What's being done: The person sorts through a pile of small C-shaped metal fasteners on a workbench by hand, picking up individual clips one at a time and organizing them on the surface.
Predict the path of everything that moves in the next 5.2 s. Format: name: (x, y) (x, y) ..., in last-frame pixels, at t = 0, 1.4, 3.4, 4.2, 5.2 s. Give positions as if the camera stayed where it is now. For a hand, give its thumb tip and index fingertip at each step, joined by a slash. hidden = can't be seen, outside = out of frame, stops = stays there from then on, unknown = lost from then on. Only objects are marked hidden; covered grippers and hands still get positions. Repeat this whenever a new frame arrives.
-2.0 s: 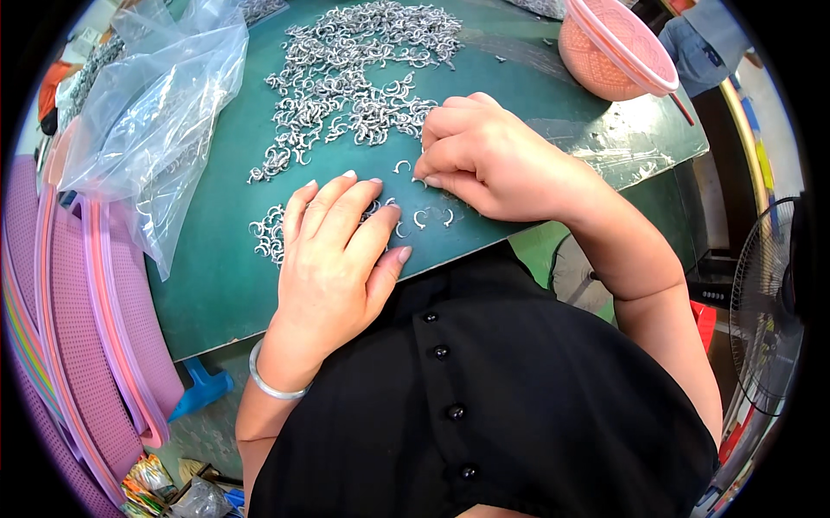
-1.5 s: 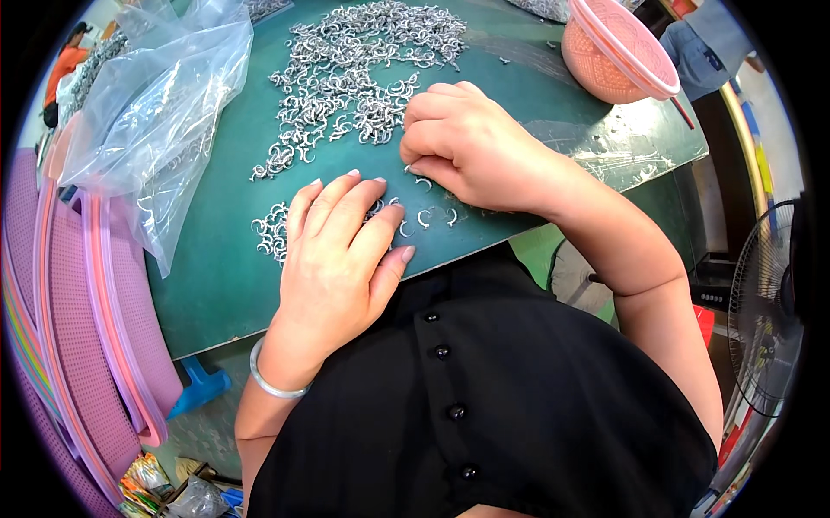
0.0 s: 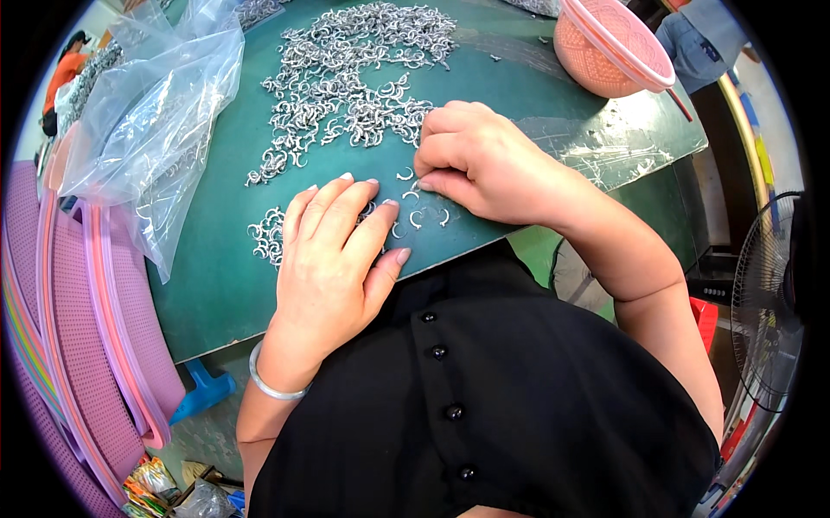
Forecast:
left hand: (389, 250)/(384, 207) (413, 254)/(402, 195) unknown
right hand: (426, 179)/(430, 172) (436, 163)/(431, 160) (436, 150)/(420, 149) (431, 169)/(417, 160) (419, 168)/(414, 162)

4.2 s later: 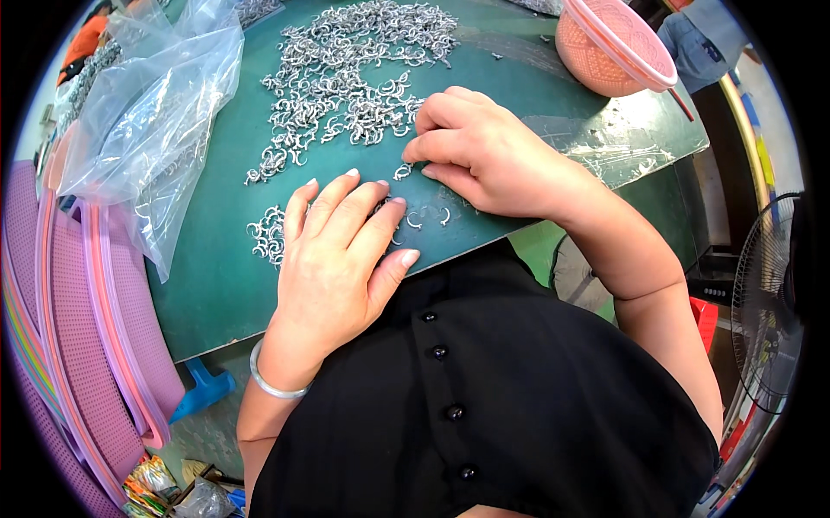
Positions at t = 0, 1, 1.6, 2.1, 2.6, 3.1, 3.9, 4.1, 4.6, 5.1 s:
C-shaped metal clip: hidden hidden hidden (411, 170) (406, 168) (393, 188) stops
C-shaped metal clip: hidden hidden hidden hidden hidden (424, 163) (424, 163) (424, 163) (424, 163) (414, 182)
right hand: (432, 168)/(418, 158) (420, 166)/(414, 161) (413, 147)/(420, 151) (416, 155)/(413, 153) (427, 170)/(426, 165) (420, 157)/(423, 155) (585, 2)/(582, 5) (649, 2)/(648, 3) (445, 153)/(440, 141) (436, 172)/(426, 163)

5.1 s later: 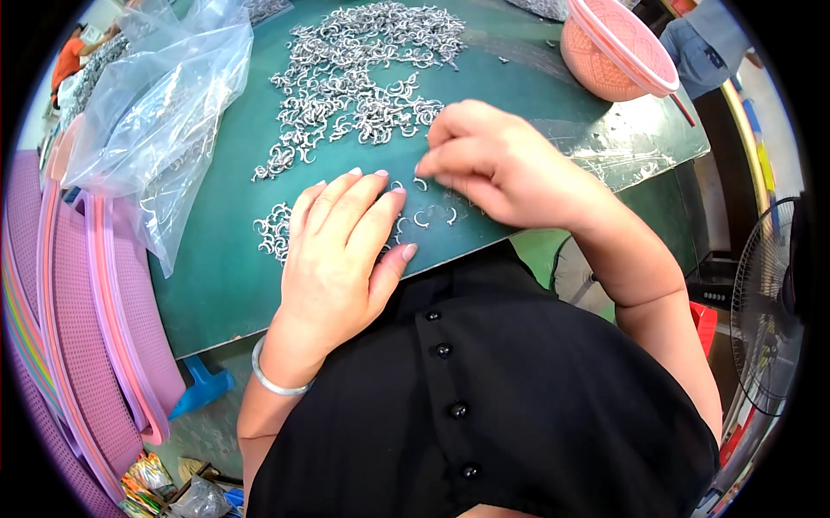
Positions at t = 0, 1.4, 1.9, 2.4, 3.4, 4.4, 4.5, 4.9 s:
left hand: (393, 244)/(396, 196) (418, 256)/(416, 201) (415, 255)/(412, 201) (417, 257)/(411, 198) (417, 257)/(408, 202) (440, 267)/(451, 208) (437, 260)/(446, 206) (398, 237)/(403, 208)
right hand: (443, 173)/(433, 164) (422, 139)/(421, 140) (420, 157)/(417, 154) (445, 157)/(447, 152) (435, 167)/(435, 162) (476, 135)/(448, 116) (462, 151)/(435, 137) (456, 152)/(436, 145)

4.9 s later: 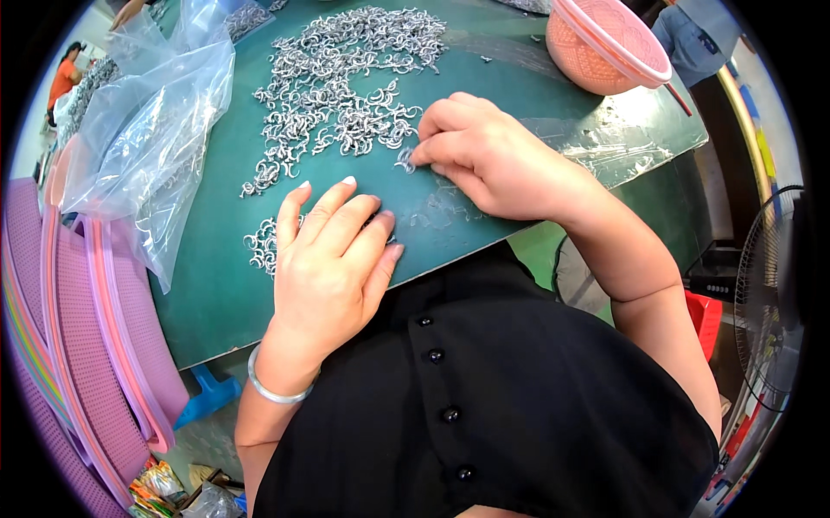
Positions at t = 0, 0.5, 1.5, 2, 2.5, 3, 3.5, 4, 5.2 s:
C-shaped metal clip: (402, 163) (398, 169) (384, 194) (385, 196) (385, 196) hidden hidden hidden hidden
C-shaped metal clip: hidden (421, 187) (421, 187) (406, 187) (401, 204) hidden hidden hidden hidden
C-shaped metal clip: hidden hidden hidden hidden hidden (428, 175) (425, 180) (383, 207) (363, 212)
left hand: (386, 246)/(389, 217) (377, 239)/(382, 213) (383, 240)/(380, 200) (378, 238)/(380, 201) (382, 240)/(379, 202) (390, 250)/(402, 214) (386, 243)/(388, 206) (382, 230)/(373, 201) (356, 220)/(353, 214)
right hand: (441, 157)/(420, 151) (428, 165)/(421, 162) (436, 176)/(432, 168) (420, 195)/(418, 187) (418, 199)/(415, 194) (447, 164)/(440, 161) (437, 174)/(435, 173) (396, 207)/(388, 194) (414, 195)/(407, 185)

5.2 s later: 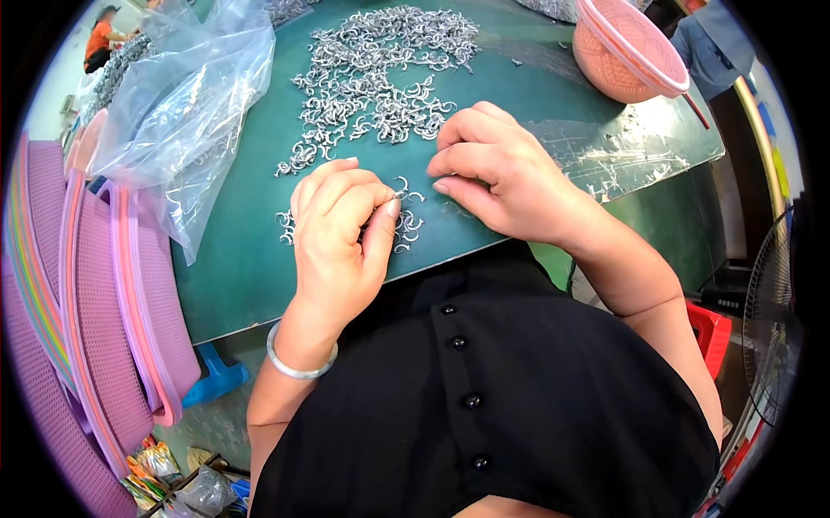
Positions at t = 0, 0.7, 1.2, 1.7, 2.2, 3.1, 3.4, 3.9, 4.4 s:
C-shaped metal clip: hidden hidden (458, 174) (451, 179) (418, 196) (408, 193) (412, 192) hidden hidden
left hand: (388, 204)/(386, 198) (387, 190)/(384, 183) (382, 204)/(379, 200) (394, 206)/(383, 203) (409, 206)/(407, 199) (403, 199)/(398, 187) (403, 199)/(399, 188) (389, 209)/(374, 222) (429, 225)/(423, 179)
right hand: (445, 185)/(440, 174) (402, 195)/(403, 185) (461, 143)/(453, 137) (458, 178)/(459, 174) (468, 152)/(462, 141) (424, 198)/(421, 190) (430, 192)/(428, 183) (474, 153)/(467, 146) (467, 162)/(458, 158)

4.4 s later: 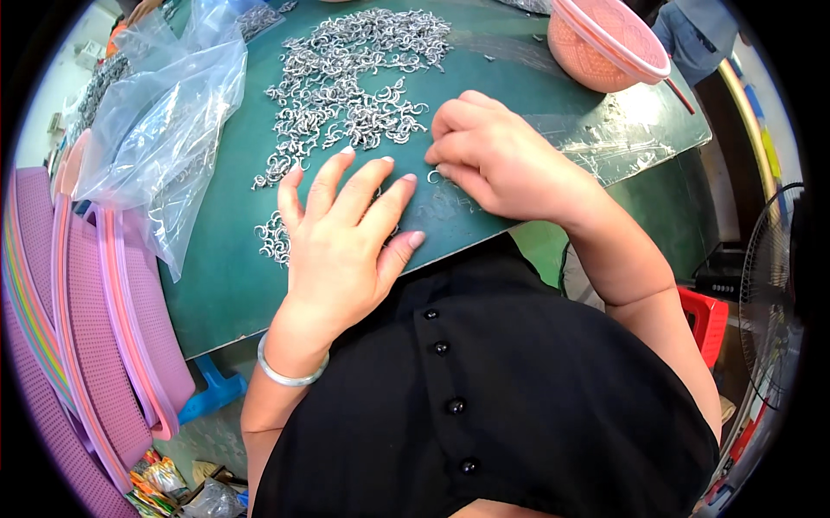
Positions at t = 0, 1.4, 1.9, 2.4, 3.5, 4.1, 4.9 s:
left hand: (407, 230)/(398, 184) (390, 224)/(380, 213) (389, 225)/(378, 216) (389, 225)/(378, 216) (389, 223)/(380, 215) (392, 223)/(383, 208) (383, 217)/(376, 202)
right hand: (442, 164)/(432, 160) (423, 136)/(416, 124) (440, 135)/(425, 127) (423, 148)/(409, 139) (424, 182)/(422, 177) (430, 187)/(429, 183) unknown

